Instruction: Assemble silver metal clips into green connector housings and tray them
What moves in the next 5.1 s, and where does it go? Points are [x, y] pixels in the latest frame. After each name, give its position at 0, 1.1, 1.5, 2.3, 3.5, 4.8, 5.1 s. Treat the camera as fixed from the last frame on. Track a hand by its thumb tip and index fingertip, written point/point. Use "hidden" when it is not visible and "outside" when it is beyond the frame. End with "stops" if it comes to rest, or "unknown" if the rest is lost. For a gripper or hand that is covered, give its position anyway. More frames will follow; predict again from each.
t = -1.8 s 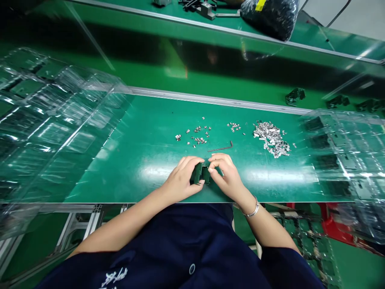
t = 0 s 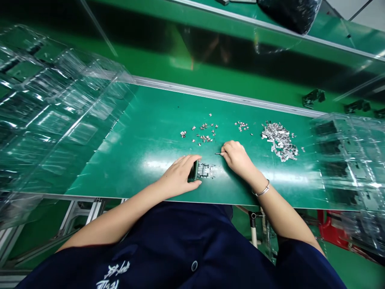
green connector housing: [203, 171] [204, 169] [207, 163] [204, 170] [201, 167] hidden hidden
L-shaped hex key: [221, 154] [215, 169] [231, 145] stops
left hand: [198, 179]/[202, 160] [197, 180]/[200, 163] [198, 177]/[201, 154] [191, 172]/[195, 155] [199, 162]/[206, 158] [125, 141]/[134, 144] [13, 121]/[32, 126]
right hand: [223, 154]/[222, 155] [217, 171]/[214, 172] [205, 176]/[203, 175] [309, 143]/[305, 144] [208, 162]/[205, 163] unknown

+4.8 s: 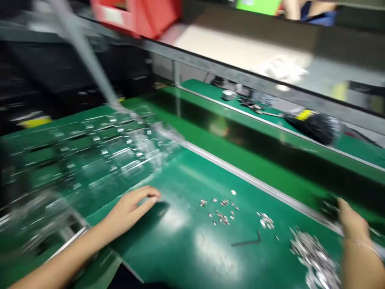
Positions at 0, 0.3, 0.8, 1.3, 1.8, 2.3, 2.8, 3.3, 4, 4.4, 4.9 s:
green connector housing: hidden hidden hidden hidden [213, 266] [215, 265] [215, 265] [211, 267] [209, 277] [208, 274] [211, 267]
left hand: [156, 199]/[158, 202] [106, 161]/[110, 163] unknown

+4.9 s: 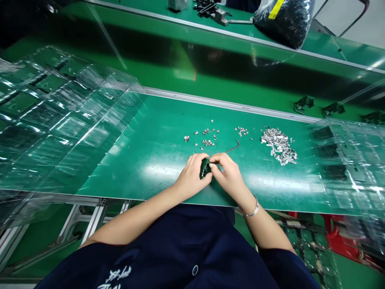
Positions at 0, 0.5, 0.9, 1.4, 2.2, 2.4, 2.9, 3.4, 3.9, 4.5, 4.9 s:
green connector housing: [206, 168] [205, 168] [209, 172] [209, 172] [209, 172] [205, 170] [206, 172] [203, 179] [203, 174] [205, 167] [204, 166]
L-shaped hex key: [232, 149] [232, 149] [232, 149] [232, 149] [232, 149] [232, 149] [232, 149] [232, 149] [232, 149] [225, 162] [225, 162]
left hand: [208, 171]/[209, 158] [203, 166]/[204, 166] [198, 164]/[200, 160] [211, 166]/[214, 168] [210, 191]/[209, 188] [206, 181]/[211, 162] [207, 180]/[212, 165] [200, 169]/[202, 172] [202, 169]/[205, 154] [198, 177]/[203, 158] [198, 177]/[203, 158]
right hand: [213, 165]/[210, 163] [209, 166]/[204, 165] [253, 140]/[250, 140] [232, 155]/[227, 158] [211, 189]/[213, 191] [217, 172]/[218, 175] [217, 167]/[215, 169] [208, 169]/[206, 172] [216, 165]/[214, 167] stops

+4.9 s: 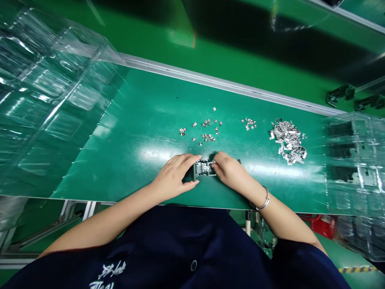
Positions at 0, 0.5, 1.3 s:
L-shaped hex key: [227, 163] [226, 165] [240, 157]
right hand: [214, 165]/[215, 168] [213, 168]/[215, 172] [219, 177]/[214, 172]

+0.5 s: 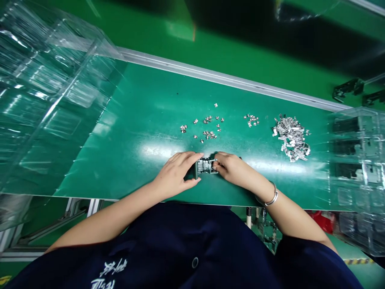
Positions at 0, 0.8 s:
L-shaped hex key: [227, 161] [242, 153]
right hand: [215, 165]/[217, 169] [220, 174]/[216, 169]

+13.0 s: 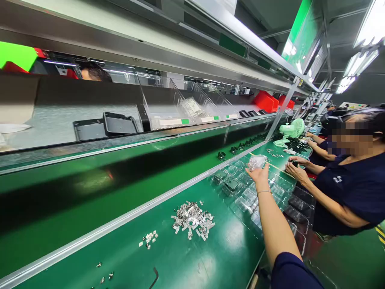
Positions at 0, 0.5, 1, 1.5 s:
small clear plastic bag of parts: [257, 161] [264, 165] [258, 175] [258, 175]
right hand: [265, 161]/[253, 160] [263, 161]/[261, 162] [212, 192]/[207, 188] [244, 215]/[242, 202]

